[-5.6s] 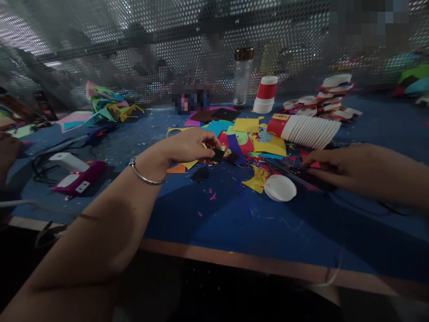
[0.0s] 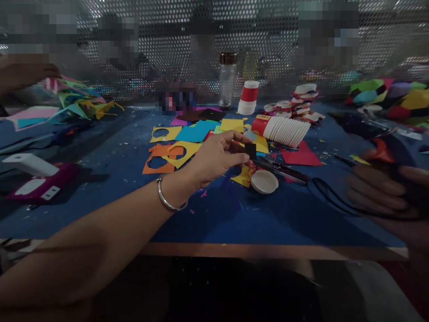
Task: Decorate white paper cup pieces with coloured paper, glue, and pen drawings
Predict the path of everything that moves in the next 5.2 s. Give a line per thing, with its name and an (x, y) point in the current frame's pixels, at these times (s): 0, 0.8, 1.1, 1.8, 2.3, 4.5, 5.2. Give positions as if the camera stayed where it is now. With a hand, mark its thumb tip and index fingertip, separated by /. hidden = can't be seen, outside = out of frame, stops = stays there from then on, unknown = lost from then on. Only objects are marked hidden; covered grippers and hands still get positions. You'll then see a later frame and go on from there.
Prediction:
blue hot glue gun: (382, 141) (325, 172) (326, 172) (328, 174) (328, 174) hidden (343, 156)
small black paper piece: (250, 150) (247, 158) (247, 158) (247, 158) (248, 158) (241, 146) (236, 143)
left hand: (248, 160)/(251, 145) (256, 173)/(257, 156) (256, 173)/(257, 157) (255, 173)/(256, 157) (255, 173)/(255, 156) (240, 155)/(242, 141) (235, 152)/(236, 137)
right hand: (379, 157)/(388, 190) (301, 191)/(317, 213) (302, 192)/(322, 215) (305, 192)/(317, 210) (304, 194)/(332, 219) unknown

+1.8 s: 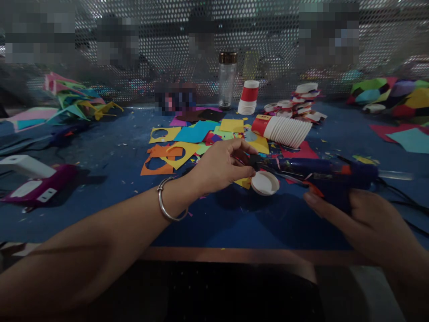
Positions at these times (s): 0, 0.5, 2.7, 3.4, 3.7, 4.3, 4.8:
blue hot glue gun: (332, 176) (333, 176) hidden (348, 157) stops
small black paper piece: (247, 159) (248, 160) (241, 147) (236, 144) (236, 144) (241, 149) (245, 152)
left hand: (255, 175)/(256, 158) (255, 175)/(255, 157) (240, 156)/(241, 142) (235, 153)/(236, 138) (236, 153)/(237, 138) (242, 159)/(242, 143) (248, 165)/(248, 150)
right hand: (308, 195)/(320, 214) (307, 197)/(337, 223) unknown

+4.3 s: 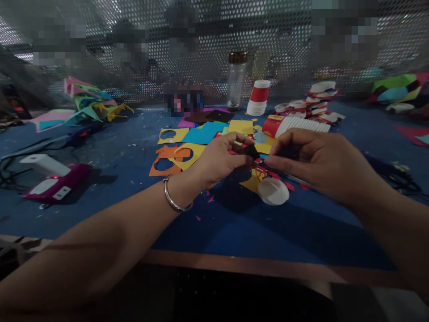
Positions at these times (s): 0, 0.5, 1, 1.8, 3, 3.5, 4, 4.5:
small black paper piece: (251, 152) (256, 155) (259, 159) (262, 158) stops
purple paper strip: hidden (267, 158) (280, 151) (281, 149) (283, 153) (280, 153) (281, 152) (276, 145)
left hand: (252, 162)/(253, 146) (259, 169)/(259, 153) (266, 173)/(265, 157) (269, 170)/(263, 156) (266, 163)/(262, 153) (263, 162)/(261, 153) (265, 158)/(260, 153) (266, 154)/(255, 148)
right hand: (256, 163)/(272, 163) (259, 153)/(271, 154) (254, 156)/(272, 158) (259, 160)/(270, 155) (260, 162)/(268, 159) (258, 163)/(267, 161) (259, 165)/(268, 162) (262, 162)/(265, 157)

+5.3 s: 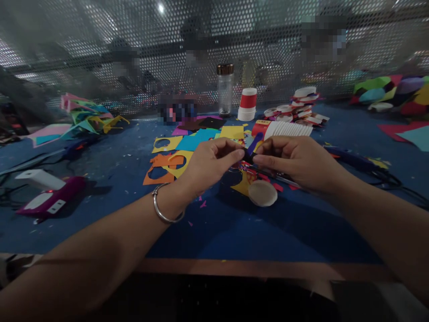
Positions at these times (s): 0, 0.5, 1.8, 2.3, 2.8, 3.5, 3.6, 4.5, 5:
blue hot glue gun: (354, 161) (354, 161) (351, 157) (376, 153) (410, 155) (339, 176) (338, 176) (334, 180) (334, 182)
small black paper piece: (247, 157) (247, 155) (238, 155) (238, 156) (240, 156) (248, 164) stops
purple paper strip: (255, 144) (254, 143) (232, 148) (231, 148) (231, 147) (237, 154) (238, 155) stops
left hand: (246, 154)/(244, 154) (242, 157)/(240, 152) (248, 167)/(240, 150) (248, 168)/(240, 150) (250, 171)/(243, 152) (254, 178)/(248, 157) (256, 179)/(249, 157) (257, 181)/(251, 160) (259, 182)/(253, 162)
right hand: (245, 162)/(257, 161) (246, 161)/(257, 161) (333, 161)/(344, 163) (373, 151)/(384, 164) (377, 165)/(405, 185) (308, 193)/(334, 227) unknown

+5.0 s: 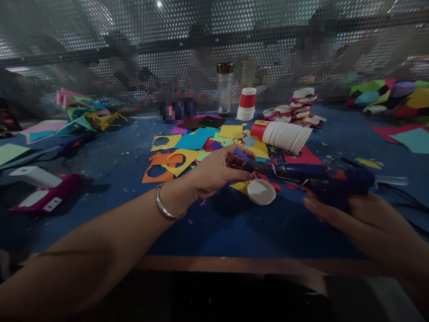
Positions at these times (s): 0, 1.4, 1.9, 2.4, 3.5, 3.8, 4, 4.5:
blue hot glue gun: (332, 181) (356, 178) (375, 150) (341, 156) (347, 160) stops
small black paper piece: (249, 165) (249, 156) (243, 152) (238, 147) (223, 138) (223, 138) (224, 139) (228, 142)
purple paper strip: (241, 156) (237, 145) (232, 143) (227, 140) (212, 132) (212, 132) (212, 132) (217, 136)
left hand: (259, 181)/(253, 161) (256, 170)/(248, 149) (251, 164)/(245, 147) (244, 161)/(239, 144) (230, 149)/(224, 134) (231, 150)/(225, 135) (231, 150)/(225, 134) (233, 153)/(227, 138)
right hand: (300, 199)/(295, 210) (322, 192)/(337, 221) (349, 159)/(354, 174) (335, 149)/(354, 158) (229, 191)/(225, 189) (229, 190)/(229, 192) (229, 190)/(230, 192) (237, 176)/(232, 176)

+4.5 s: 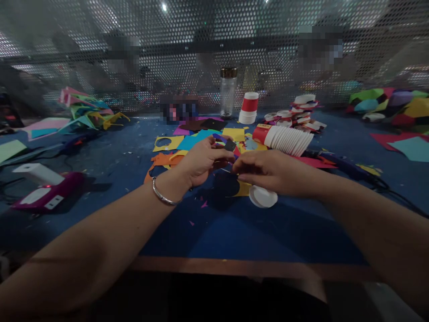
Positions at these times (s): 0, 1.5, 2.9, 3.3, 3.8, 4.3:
small black paper piece: (231, 145) (244, 157) stops
purple paper strip: (220, 139) (232, 149) (232, 153) stops
left hand: (236, 156)/(230, 142) (246, 168)/(243, 151) (253, 168)/(244, 153) (255, 170)/(244, 153) (260, 170)/(245, 154) (254, 166)/(244, 150)
right hand: (240, 179)/(234, 179) (243, 164)/(250, 156) (243, 168)/(253, 157) (243, 166)/(253, 157) (244, 168)/(253, 157) (245, 164)/(253, 154)

